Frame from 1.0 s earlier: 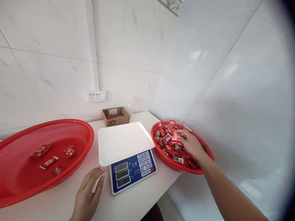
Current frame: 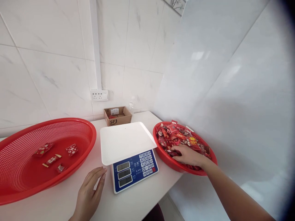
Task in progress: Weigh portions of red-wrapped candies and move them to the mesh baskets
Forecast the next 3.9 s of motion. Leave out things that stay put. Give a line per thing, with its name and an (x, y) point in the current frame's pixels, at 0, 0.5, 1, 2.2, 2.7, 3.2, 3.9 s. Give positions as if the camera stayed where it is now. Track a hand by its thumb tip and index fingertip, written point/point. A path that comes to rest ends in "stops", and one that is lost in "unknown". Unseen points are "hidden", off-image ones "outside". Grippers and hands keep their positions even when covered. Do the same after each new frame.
bunch of red-wrapped candies: hidden hidden (171, 123) (132, 145) (128, 142) stops
right hand: (174, 155)/(170, 153) (178, 139)/(178, 139) (164, 122)/(164, 122) (136, 141)/(133, 133) (131, 145)/(125, 140) (182, 144)/(180, 135) (181, 136)/(179, 133)

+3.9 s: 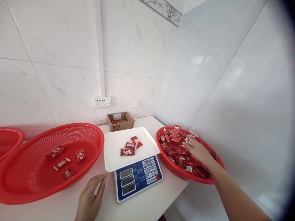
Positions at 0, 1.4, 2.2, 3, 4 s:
small bunch of dark red candies: (189, 142) (141, 150) stops
right hand: (184, 141)/(183, 139) (146, 155)/(144, 144) (168, 162)/(169, 157) stops

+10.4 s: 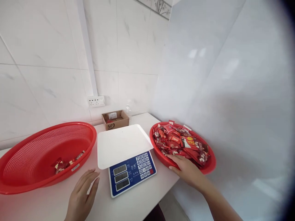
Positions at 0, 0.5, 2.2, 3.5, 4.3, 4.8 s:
bunch of red and orange candy packets: hidden hidden (173, 122) (127, 138) (124, 151) (118, 151)
right hand: (171, 165)/(166, 154) (167, 148)/(164, 138) (169, 122)/(169, 119) (126, 138)/(122, 133) (116, 149)/(120, 139) (110, 151)/(111, 145)

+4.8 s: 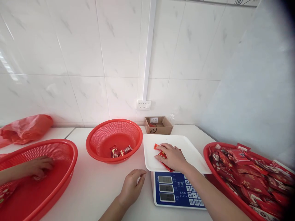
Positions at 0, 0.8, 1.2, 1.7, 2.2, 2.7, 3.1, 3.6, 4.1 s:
small red candy packet: hidden hidden hidden hidden hidden (253, 197) (261, 201) (200, 161) (169, 150)
right hand: (157, 154)/(156, 148) (250, 186)/(246, 176) (247, 192)/(242, 181) (248, 193)/(242, 184) (247, 193)/(244, 192) (243, 194)/(245, 196) (253, 195)/(252, 197) (201, 161)/(199, 162) (165, 153)/(166, 144)

